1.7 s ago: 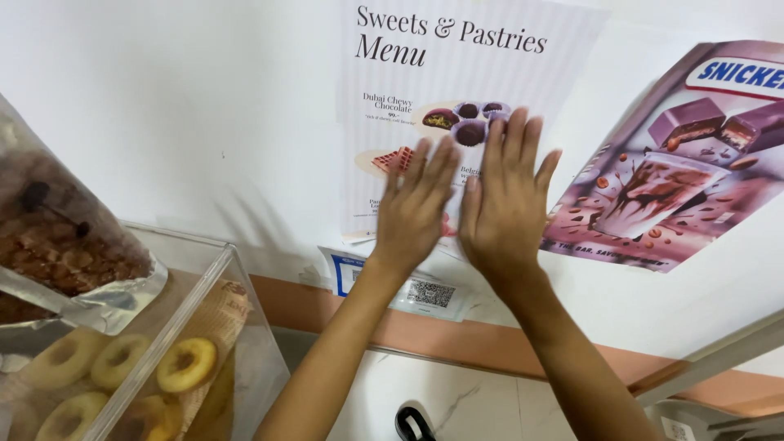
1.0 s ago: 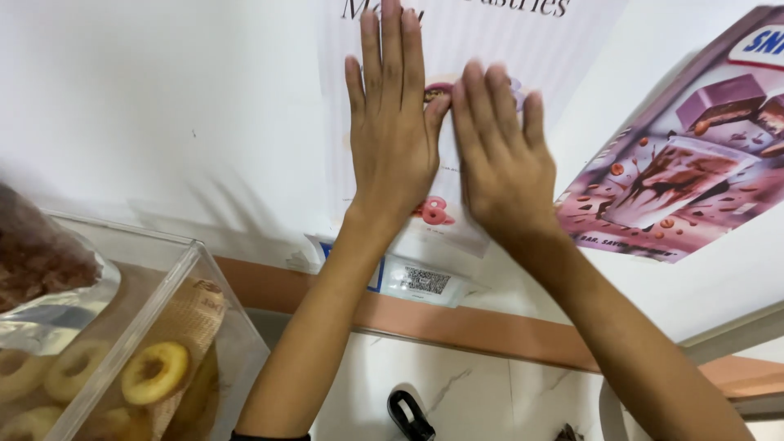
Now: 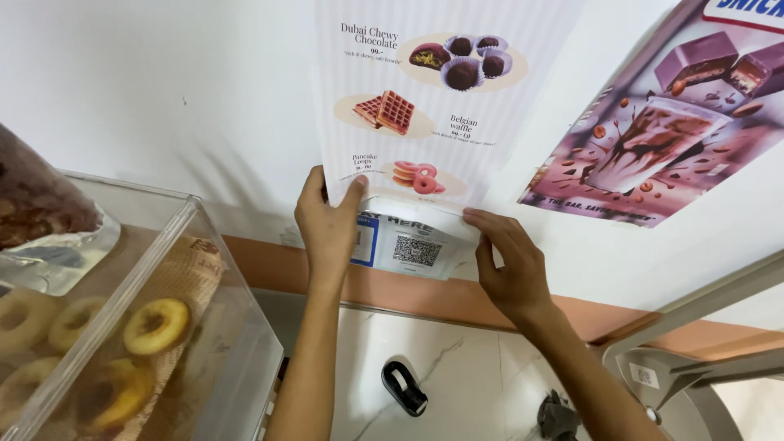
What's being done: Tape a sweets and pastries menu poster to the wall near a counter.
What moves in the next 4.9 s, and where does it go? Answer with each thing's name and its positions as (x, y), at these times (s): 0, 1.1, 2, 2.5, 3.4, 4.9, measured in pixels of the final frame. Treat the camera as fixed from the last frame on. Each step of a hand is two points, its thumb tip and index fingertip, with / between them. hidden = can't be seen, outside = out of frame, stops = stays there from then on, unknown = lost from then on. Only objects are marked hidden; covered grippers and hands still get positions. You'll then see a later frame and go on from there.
sweets and pastries menu poster: (429, 92) (422, 93) (420, 90) (418, 100) (432, 89) (459, 76)
left hand: (359, 180)/(342, 171) (361, 197)/(355, 176) (367, 200)/(353, 186) (357, 158)/(296, 123) (463, 117)/(510, 88) (524, 129)/(547, 105)
right hand: (484, 237)/(469, 215) (462, 220)/(475, 202) (438, 209)/(430, 210) (471, 233)/(473, 232) (520, 178)/(528, 132) (523, 285)/(519, 263)

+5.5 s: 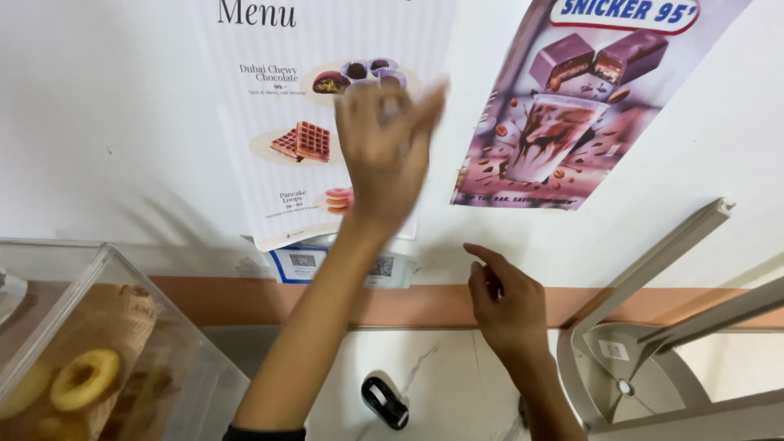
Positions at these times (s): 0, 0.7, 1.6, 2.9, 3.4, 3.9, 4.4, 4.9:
strip of clear tape: hidden hidden hidden (406, 416) (409, 421) (408, 422) (410, 424) (429, 416)
left hand: (437, 112)/(442, 87) (429, 131)/(409, 138) (403, 414)/(379, 375) (407, 424)/(378, 382) stops
right hand: (475, 271)/(470, 248) (469, 290)/(464, 268) (452, 391)/(449, 384) (404, 420)/(410, 420) (418, 434)/(413, 426) (409, 428)/(413, 430) (411, 428)/(412, 428) (431, 413)/(432, 413)

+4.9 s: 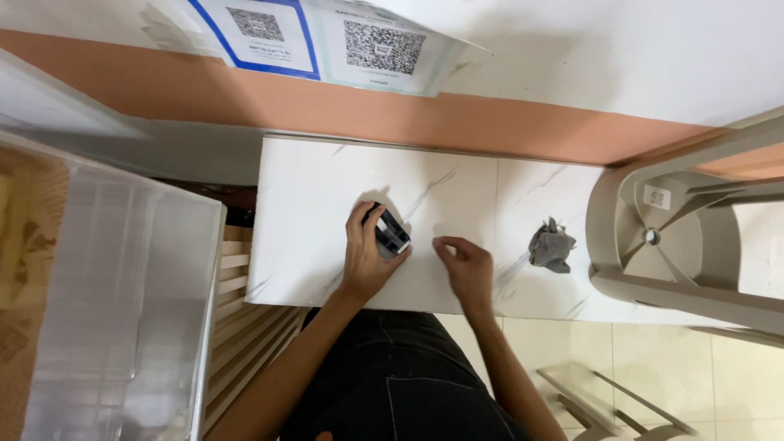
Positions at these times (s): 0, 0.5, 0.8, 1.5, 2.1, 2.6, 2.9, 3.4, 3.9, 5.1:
strip of clear tape: (434, 244) (448, 229) (464, 220) (544, 144) (603, 10) outside outside outside outside outside
left hand: (407, 249)/(382, 203) (441, 223)/(441, 218) (456, 231)/(455, 227) (526, 189)/(555, 125) (573, 60)/outside outside outside outside outside outside
right hand: (437, 242)/(438, 241) (481, 212)/(449, 192) (499, 186)/(469, 165) (564, 130)/(568, 111) outside outside outside outside outside outside

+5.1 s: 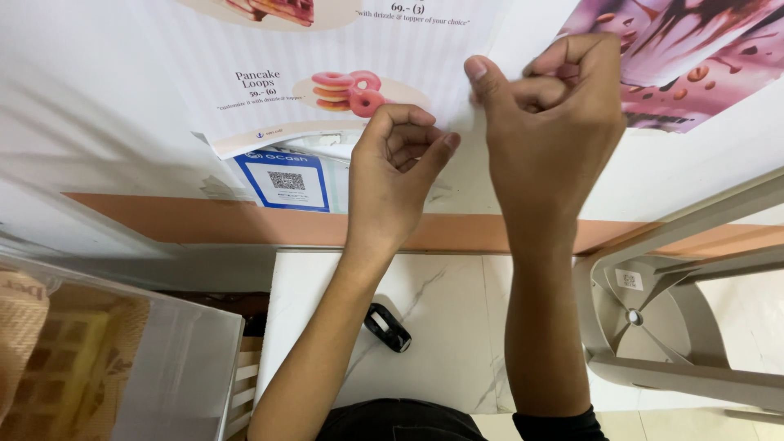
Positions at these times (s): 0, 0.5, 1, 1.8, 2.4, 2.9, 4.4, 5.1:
strip of clear tape: (464, 108) (457, 116) (451, 118) (447, 117) (446, 118) (450, 119) (455, 101) (454, 102)
left hand: (452, 138)/(431, 124) (449, 140)/(424, 129) (422, 137)/(421, 123) (428, 126)/(449, 92) (427, 88)/(444, 72) (449, 93)/(429, 77) (429, 126)/(436, 25) (428, 123)/(438, 26)
right hand: (477, 58)/(540, 73) (465, 91)/(501, 101) (460, 129)/(461, 129) (452, 137)/(467, 138) (453, 146)/(483, 151) (457, 147)/(493, 153) (451, 131)/(493, 147) (451, 130)/(494, 138)

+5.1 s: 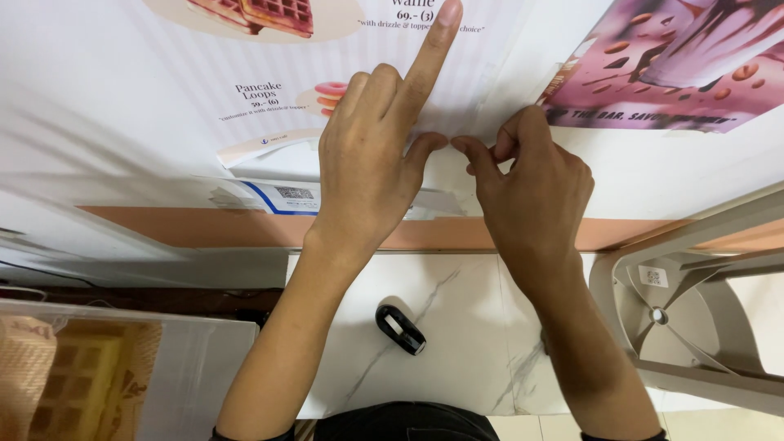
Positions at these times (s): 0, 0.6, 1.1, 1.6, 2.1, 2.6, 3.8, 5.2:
left hand: (434, 134)/(441, 36) (434, 143)/(444, 44) (441, 134)/(440, 31) (470, 136)/(440, 12) (424, 151)/(441, 13) (446, 167)/(446, 14) (450, 143)/outside (305, 289)/(285, 282)
right hand: (459, 141)/(505, 150) (461, 158)/(498, 83) (493, 204)/(471, 134) (499, 165)/(497, 146) (460, 99)/(518, 111) (456, 129)/(483, 148) (478, 100)/(520, 121) (546, 241)/(540, 219)

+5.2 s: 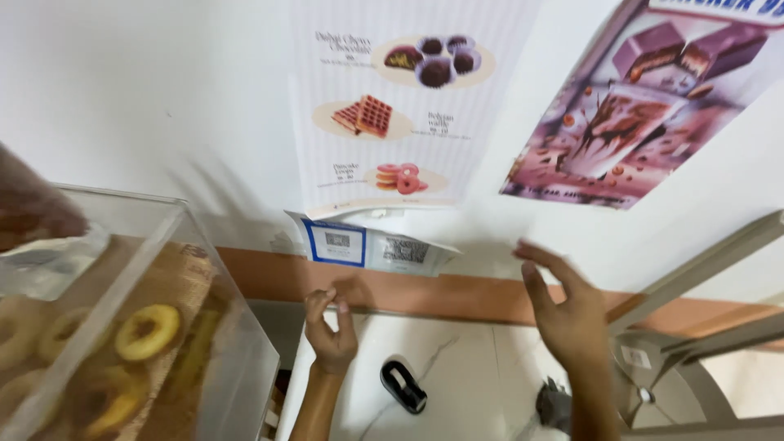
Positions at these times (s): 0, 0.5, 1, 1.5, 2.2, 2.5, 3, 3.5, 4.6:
black tape dispenser: (403, 386) (404, 367) (403, 373) (406, 374) (408, 375) (408, 373) (405, 375) (404, 394) (398, 380)
strip of clear tape: hidden hidden (408, 373) (425, 393) (423, 394) (422, 392) (422, 398) hidden (453, 417)
left hand: (340, 307)/(329, 296) (418, 382)/(386, 328) (422, 395)/(396, 346) (423, 398)/(401, 351) (426, 396)/(403, 351) (424, 395)/(402, 350) (420, 398)/(399, 353) (413, 407)/(396, 371) (420, 402)/(382, 384)
right hand: (526, 263)/(522, 250) (429, 363)/(423, 361) (406, 373)/(413, 370) (426, 395)/(434, 401) (426, 398)/(426, 396) (425, 394)/(426, 397) (426, 396)/(426, 406) (428, 417)/(424, 413) (453, 416)/(449, 426)

